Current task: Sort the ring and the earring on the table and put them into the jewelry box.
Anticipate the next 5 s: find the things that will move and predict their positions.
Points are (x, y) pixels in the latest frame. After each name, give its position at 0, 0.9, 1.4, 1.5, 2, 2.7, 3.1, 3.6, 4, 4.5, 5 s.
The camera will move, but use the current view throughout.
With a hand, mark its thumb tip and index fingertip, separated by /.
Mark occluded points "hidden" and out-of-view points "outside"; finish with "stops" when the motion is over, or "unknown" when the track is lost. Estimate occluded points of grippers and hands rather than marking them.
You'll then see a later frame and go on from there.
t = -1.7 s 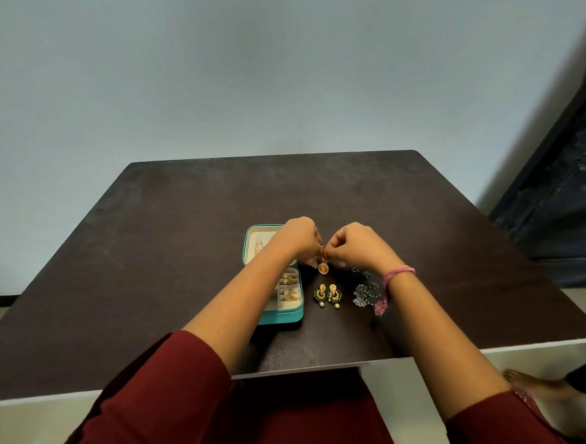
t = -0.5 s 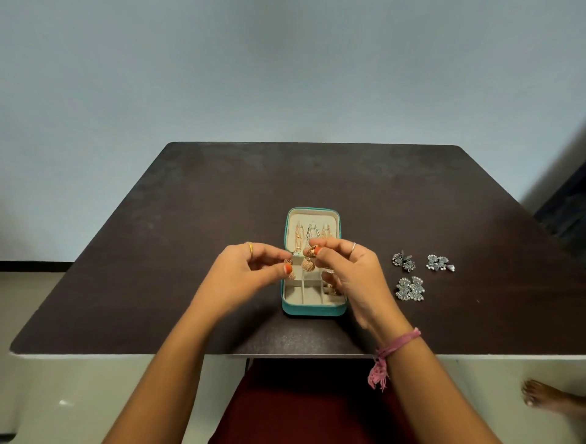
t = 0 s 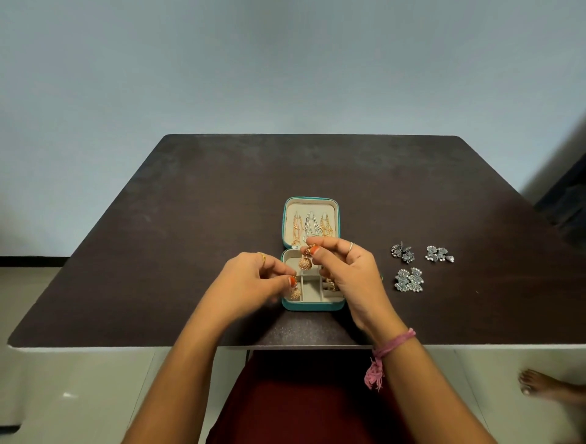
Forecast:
rose-gold drop earring: (306, 260) (299, 276) (295, 281) (294, 281) (292, 288) (294, 287) hidden hidden hidden hidden hidden
green and gold pearl earring: (361, 276) (361, 276) (361, 276) (361, 276) (361, 276) (361, 276) (361, 276) (363, 279) (347, 260) (322, 232) (311, 250)
green and gold pearl earring: (376, 277) (376, 277) (376, 277) (376, 277) (376, 277) (376, 277) (376, 277) (374, 278) (370, 264) (355, 233) (332, 240)
left hand: (292, 279)/(296, 277) (285, 285)/(293, 281) (284, 286)/(291, 285) (284, 286)/(291, 285) (283, 284)/(291, 282) (292, 255)/(299, 253) (343, 245)/(351, 247) (365, 258)/(358, 249) (364, 255)/(365, 254) (320, 235)/(326, 220) (312, 251)/(314, 241)
right hand: (313, 250)/(307, 239) (303, 261)/(302, 256) (302, 281)/(292, 269) (300, 282)/(292, 269) (292, 284)/(295, 279) (343, 267)/(334, 261) (385, 261)/(379, 258) (370, 270)/(371, 273) (370, 259)/(367, 253) (360, 234)/(350, 216) (339, 240)/(330, 223)

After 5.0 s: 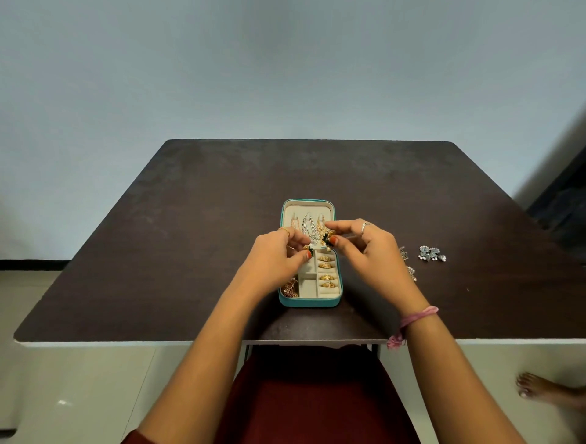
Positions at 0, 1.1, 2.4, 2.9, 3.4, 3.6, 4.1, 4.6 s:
green and gold pearl earring: (308, 249) (309, 261) hidden hidden hidden hidden hidden hidden
green and gold pearl earring: (327, 239) (327, 249) (305, 262) hidden hidden hidden hidden hidden
silver fan-shaped earring: (395, 277) (395, 277) (395, 277) (395, 277) (389, 270) (386, 267) (379, 259) (305, 264)
silver fan-shaped earring: (408, 277) (408, 277) (408, 277) (408, 277) (409, 278) (409, 277) (389, 261) (349, 257)
left hand: (308, 250)/(310, 240) (313, 258)/(314, 252) (282, 249)/(282, 255) (323, 223)/(324, 221) (401, 269)/(393, 260) (399, 268)/(398, 265) (373, 257)/(378, 249) (302, 257)/(306, 248)
right hand: (334, 239)/(325, 223) (331, 248)/(323, 235) (308, 254)/(299, 250) (386, 247)/(380, 242) (411, 274)/(404, 265) (409, 272)/(404, 267) (395, 257)/(388, 250) (353, 251)/(348, 243)

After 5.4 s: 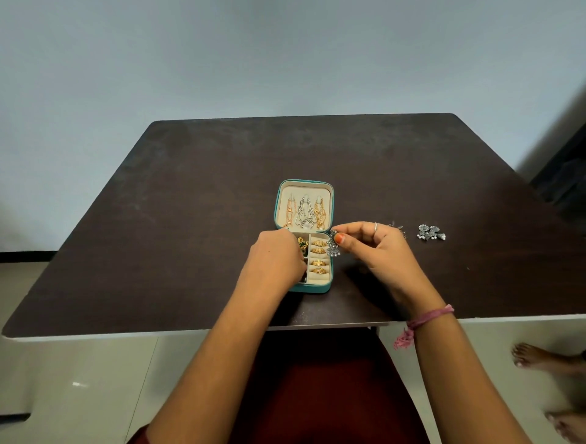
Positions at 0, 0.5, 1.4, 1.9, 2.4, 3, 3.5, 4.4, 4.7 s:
silver fan-shaped earring: (334, 244) (304, 263) (297, 272) hidden hidden hidden hidden hidden hidden
dark silver dangling earring: (389, 230) (389, 230) (389, 230) (389, 230) (392, 235) (391, 211) (349, 201) (278, 236) (282, 244)
dark silver dangling earring: (399, 234) (399, 234) (399, 234) (399, 234) (400, 236) (404, 215) (367, 198) (311, 204) (304, 207)
left hand: (297, 257)/(294, 255) (252, 229)/(253, 230) (290, 196)/(291, 194) (384, 212)/(381, 204) (395, 223)/(389, 222) (397, 193)/(400, 192) (348, 180)/(360, 171) (274, 213)/(279, 208) (279, 224)/(282, 223)
right hand: (339, 238)/(332, 230) (306, 252)/(301, 248) (341, 242)/(335, 238) (411, 219)/(407, 222) (407, 231)/(402, 233) (408, 203)/(405, 200) (374, 182)/(365, 171) (322, 175)/(309, 178) (312, 178)/(300, 183)

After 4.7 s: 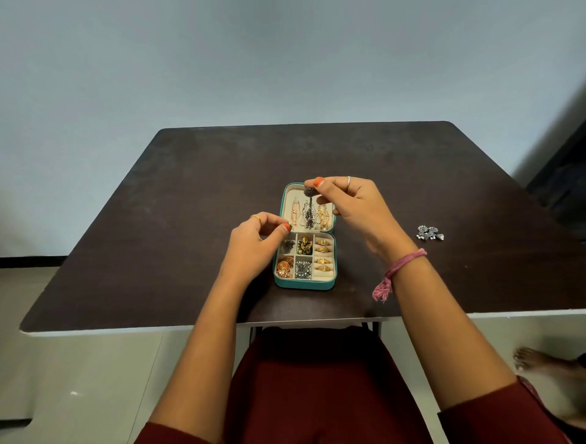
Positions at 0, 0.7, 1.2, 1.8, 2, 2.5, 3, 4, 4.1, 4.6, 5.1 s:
dark silver dangling earring: (309, 207) (292, 224) (288, 241) (288, 246) hidden hidden hidden hidden hidden hidden hidden
silver chain-drop earring: (423, 233) (423, 233) (423, 233) (423, 233) (423, 233) (423, 233) (427, 232) (405, 212) (397, 203) (356, 208) (318, 206)
silver chain-drop earring: (435, 233) (435, 233) (435, 233) (435, 233) (435, 233) (435, 233) (441, 232) (433, 223) (432, 221) (394, 217) (360, 219)
left hand: (285, 224)/(289, 223) (251, 218)/(257, 219) (238, 219)/(244, 218) (240, 212)/(247, 210) (269, 188)/(276, 187) (401, 197)/(406, 198) (423, 234)/(431, 222) (409, 205)/(405, 190) (403, 197)/(399, 184) (363, 189)/(365, 179) (320, 186)/(325, 179)
right hand: (318, 179)/(306, 184) (299, 195)/(289, 196) (288, 220)/(287, 236) (307, 210)/(314, 232) (352, 200)/(341, 199) (458, 195)/(449, 193) (439, 221)/(434, 219) (433, 199)/(430, 203) (428, 198)/(425, 203) (389, 196)/(388, 196) (356, 195)/(352, 191)

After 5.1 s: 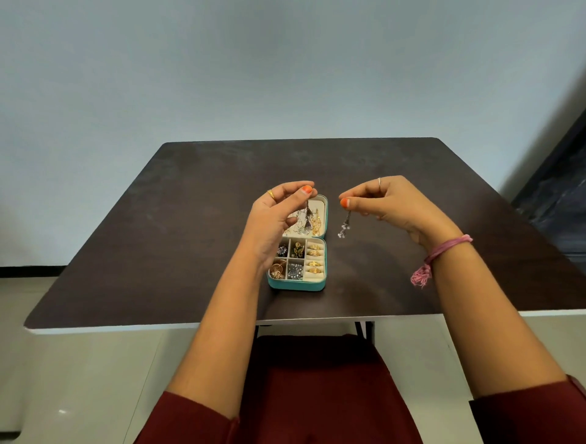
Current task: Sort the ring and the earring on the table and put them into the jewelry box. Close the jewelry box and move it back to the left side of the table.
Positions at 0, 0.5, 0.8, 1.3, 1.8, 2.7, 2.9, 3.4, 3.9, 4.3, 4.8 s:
teal jewelry box: (299, 244) (299, 244) (299, 244) (299, 244) (299, 244) (299, 244) (299, 244) (299, 244) (311, 232) (315, 227) (316, 233)
silver chain-drop earring: (308, 211) (276, 218) (273, 236) (279, 243) hidden hidden hidden hidden hidden hidden hidden
silver chain-drop earring: (346, 222) (319, 209) (308, 205) (299, 216) (281, 233) (281, 248) (281, 248) hidden hidden hidden hidden
left hand: (309, 192)/(314, 186) (275, 206)/(281, 200) (275, 217)/(282, 215) (275, 228)/(279, 228) (274, 238)/(277, 238) (265, 240)/(274, 235) (264, 241)/(273, 238) (254, 224)/(257, 219) (271, 211)/(276, 205) (279, 197)/(287, 192) (286, 199)/(296, 202)
right hand: (343, 201)/(339, 198) (318, 188)/(313, 187) (318, 175)/(305, 184) (302, 195)/(294, 202) (283, 209)/(278, 218) (279, 214)/(269, 236) (307, 195)/(292, 217) (352, 202)/(345, 200) (352, 196)/(335, 201) (355, 193)/(336, 192) (346, 197)/(338, 196)

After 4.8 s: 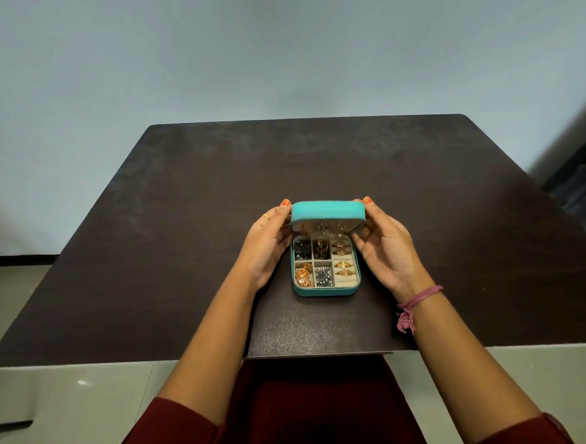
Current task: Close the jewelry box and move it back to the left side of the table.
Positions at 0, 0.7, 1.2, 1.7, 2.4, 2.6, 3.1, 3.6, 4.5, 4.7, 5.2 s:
teal jewelry box: (326, 247) (327, 259) (328, 260) (326, 262) (326, 259) (326, 260) (327, 259) (327, 259) (259, 227) (209, 210) (131, 200)
left hand: (290, 205)/(301, 207) (288, 234)/(320, 227) (269, 246)/(284, 235) (299, 305)/(301, 301) (314, 254)/(294, 229) (315, 254)/(292, 227) (314, 257)/(290, 226) (315, 256)/(291, 227) (227, 226)/(240, 211) (177, 210)/(189, 198) (99, 197)/(113, 189)
right hand: (363, 203)/(353, 202) (329, 293)/(327, 218) (329, 292)/(328, 221) (326, 294)/(329, 220) (309, 300)/(323, 300) (316, 298)/(322, 304) (363, 250)/(360, 251) (345, 229)/(338, 225) (292, 226)/(285, 207) (234, 208)/(236, 190) (157, 200)/(161, 187)

